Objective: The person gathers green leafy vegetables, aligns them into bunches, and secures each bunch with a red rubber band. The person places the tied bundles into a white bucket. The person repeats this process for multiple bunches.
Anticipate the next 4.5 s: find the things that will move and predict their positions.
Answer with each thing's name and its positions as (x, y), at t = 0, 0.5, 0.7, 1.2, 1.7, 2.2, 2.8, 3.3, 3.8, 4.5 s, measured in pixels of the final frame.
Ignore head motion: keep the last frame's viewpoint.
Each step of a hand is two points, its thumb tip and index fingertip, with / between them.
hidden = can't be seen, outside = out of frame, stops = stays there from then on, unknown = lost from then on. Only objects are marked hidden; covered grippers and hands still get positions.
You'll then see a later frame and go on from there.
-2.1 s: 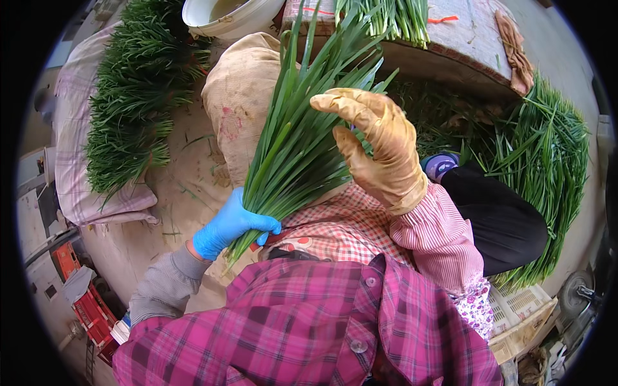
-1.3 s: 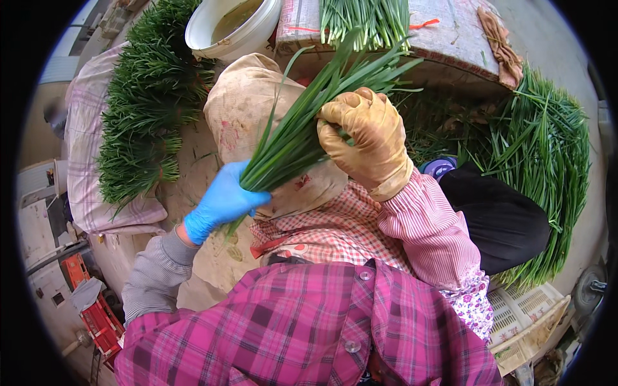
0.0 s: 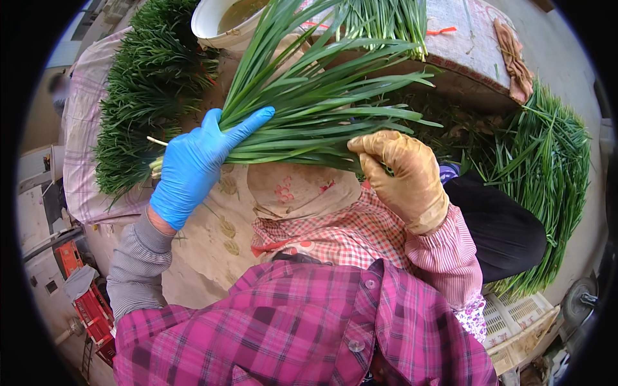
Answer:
bunch of green chives: (295, 104) (301, 105) (308, 106) (314, 99) (330, 102) outside (378, 9) (382, 15) (388, 23) (388, 23)
left hand: (210, 142)/(264, 110) (227, 133)/(282, 103) (230, 133)/(284, 105) (230, 131)/(285, 105) (237, 132)/(289, 100) (221, 45)/(236, 15) outside outside (396, 8)/(417, 1) (398, 15)/(416, 11)
right hand: (368, 157)/(358, 143) (380, 122)/(379, 113) (425, 159)/(416, 152) (374, 168)/(373, 163) (476, 122)/(478, 105) (442, 103)/(444, 102) outside outside (392, 42)/(376, 48) (359, 73)/(355, 64)

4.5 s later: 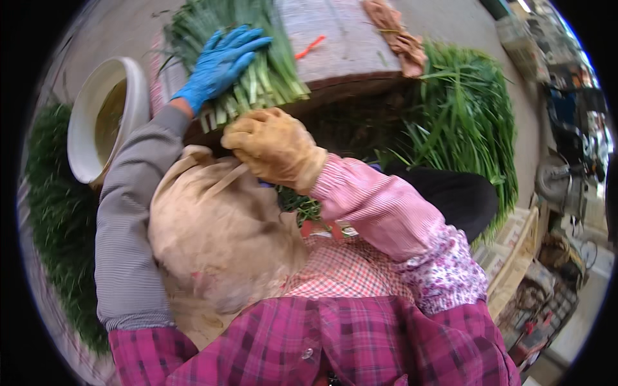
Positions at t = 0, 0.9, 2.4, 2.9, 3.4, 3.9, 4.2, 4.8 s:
bunch of green chives: hidden hidden (509, 125) (417, 120) (327, 102) (310, 114) (311, 130) (318, 134)
left hand: (252, 55)/(268, 38) (199, 54)/(210, 41) (526, 124)/(537, 102) (466, 112)/(427, 5) (336, 154)/(330, 145) (306, 169)/(299, 169) (305, 175)/(298, 171) (308, 182)/(302, 169)
right hand: (241, 151)/(232, 143) (502, 204)/(521, 187) (539, 174)/(559, 147) (402, 104)/(412, 56) (403, 95)/(397, 61) (424, 91)/(418, 53) (444, 81)/(441, 73) (460, 87)/(449, 78)

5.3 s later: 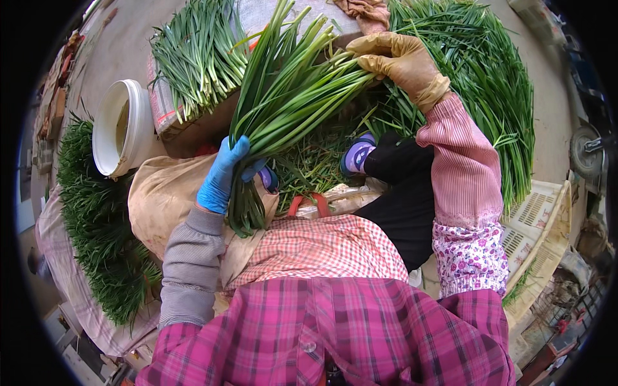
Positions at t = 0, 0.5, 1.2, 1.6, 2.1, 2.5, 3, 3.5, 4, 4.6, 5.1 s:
bunch of green chives: (278, 106) (282, 113) (263, 104) (264, 104) (260, 101) (264, 102) (254, 95) (251, 97) (246, 94) (237, 88) (236, 95)
left hand: (255, 146)/(262, 140) (263, 152)/(264, 135) (245, 136)/(249, 134) (246, 143)/(247, 126) (247, 140)/(249, 122) (251, 140)/(252, 126) (241, 138)/(238, 116) (236, 142)/(235, 118) (231, 143)/(232, 122) (233, 119)/(238, 111) (248, 130)/(244, 119)
right hand: (360, 57)/(353, 46) (337, 77)/(327, 70) (341, 68)/(335, 60) (401, 40)/(386, 39) (382, 56)/(369, 42) (368, 40)/(356, 36) (350, 56)/(344, 51) (344, 63)/(336, 54) (372, 40)/(362, 41) (180, 294)/(156, 271) (256, 268)/(276, 212)

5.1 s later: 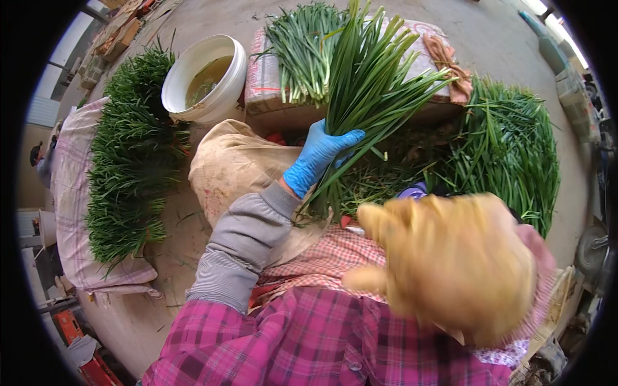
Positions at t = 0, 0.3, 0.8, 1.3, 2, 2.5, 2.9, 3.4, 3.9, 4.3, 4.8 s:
bunch of green chives: (359, 101) (394, 122) (375, 125) (378, 131) (381, 137) (381, 124) (389, 127) (369, 122) (382, 128) (347, 119) (358, 127)
left hand: (358, 134)/(354, 124) (383, 162)/(365, 115) (377, 157)/(383, 152) (374, 166)/(371, 162) (369, 167)/(369, 149) (374, 157)/(368, 129) (382, 161)/(382, 149) (372, 158)/(372, 148) (362, 166)/(370, 152) (345, 164)/(354, 148) (353, 172)/(360, 149)
right hand: (358, 244)/(392, 203) (384, 140)/(377, 136) (382, 152)/(383, 127) (426, 111)/(423, 115) (444, 110)/(440, 119) (394, 160)/(390, 143) (400, 144)/(400, 125) (464, 113)/(471, 103) (442, 125)/(447, 119) (531, 155)/(529, 146) (450, 113)/(448, 101)

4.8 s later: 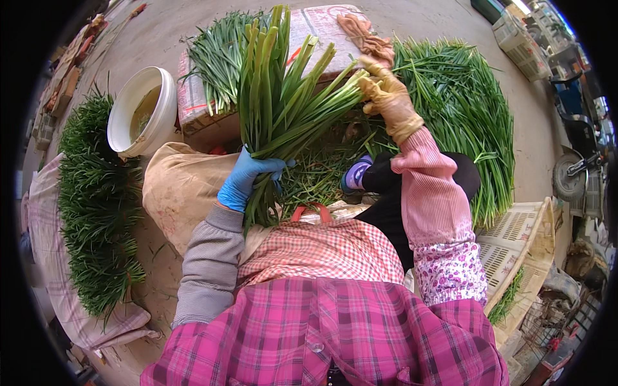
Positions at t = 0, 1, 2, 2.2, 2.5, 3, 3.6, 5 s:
bunch of green chives: (275, 121) (274, 119) (277, 123) (284, 125) (287, 126) (283, 109) (316, 123) (348, 134)
left hand: (281, 163)/(284, 141) (275, 165)/(275, 143) (273, 168)/(271, 154) (278, 170)/(275, 157) (279, 167)/(279, 163) (295, 153)/(290, 140) (305, 165)/(313, 146) (328, 170)/(327, 135)
right hand: (358, 79)/(357, 69) (361, 88)/(351, 88) (385, 93)/(374, 86) (387, 101)/(375, 98) (372, 116)/(365, 109) (378, 148)/(370, 128) (320, 148)/(317, 126) (350, 78)/(350, 62)

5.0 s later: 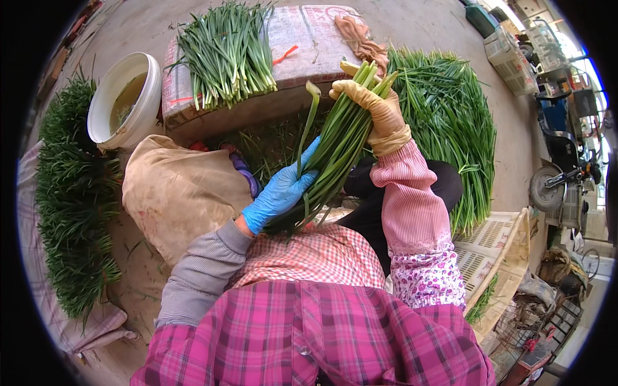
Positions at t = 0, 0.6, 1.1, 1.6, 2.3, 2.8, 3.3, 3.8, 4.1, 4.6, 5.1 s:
bunch of green chives: (340, 140) (398, 94) (338, 56) (309, 91) (312, 89) (301, 89) (312, 99) (311, 103) (312, 102) (313, 100) (334, 108)
left hand: (316, 175)/(316, 139) (360, 174)/(362, 145) (345, 77)/(359, 83) (315, 124)/(318, 123) (322, 136)/(318, 127) (309, 133)/(310, 135) (312, 144)/(305, 131) (316, 150)/(316, 143) (317, 154)/(310, 145) (311, 149)/(313, 147) (296, 172)/(288, 134)
right hand: (350, 84)/(349, 67) (452, 50)/(462, 36) (336, 107)/(354, 94) (313, 134)/(320, 135) (314, 124)/(319, 123) (370, 107)/(369, 101) (313, 134)/(320, 119) (319, 142)/(313, 123) (314, 126)/(312, 122) (316, 138)/(310, 130) (314, 126)/(312, 115)

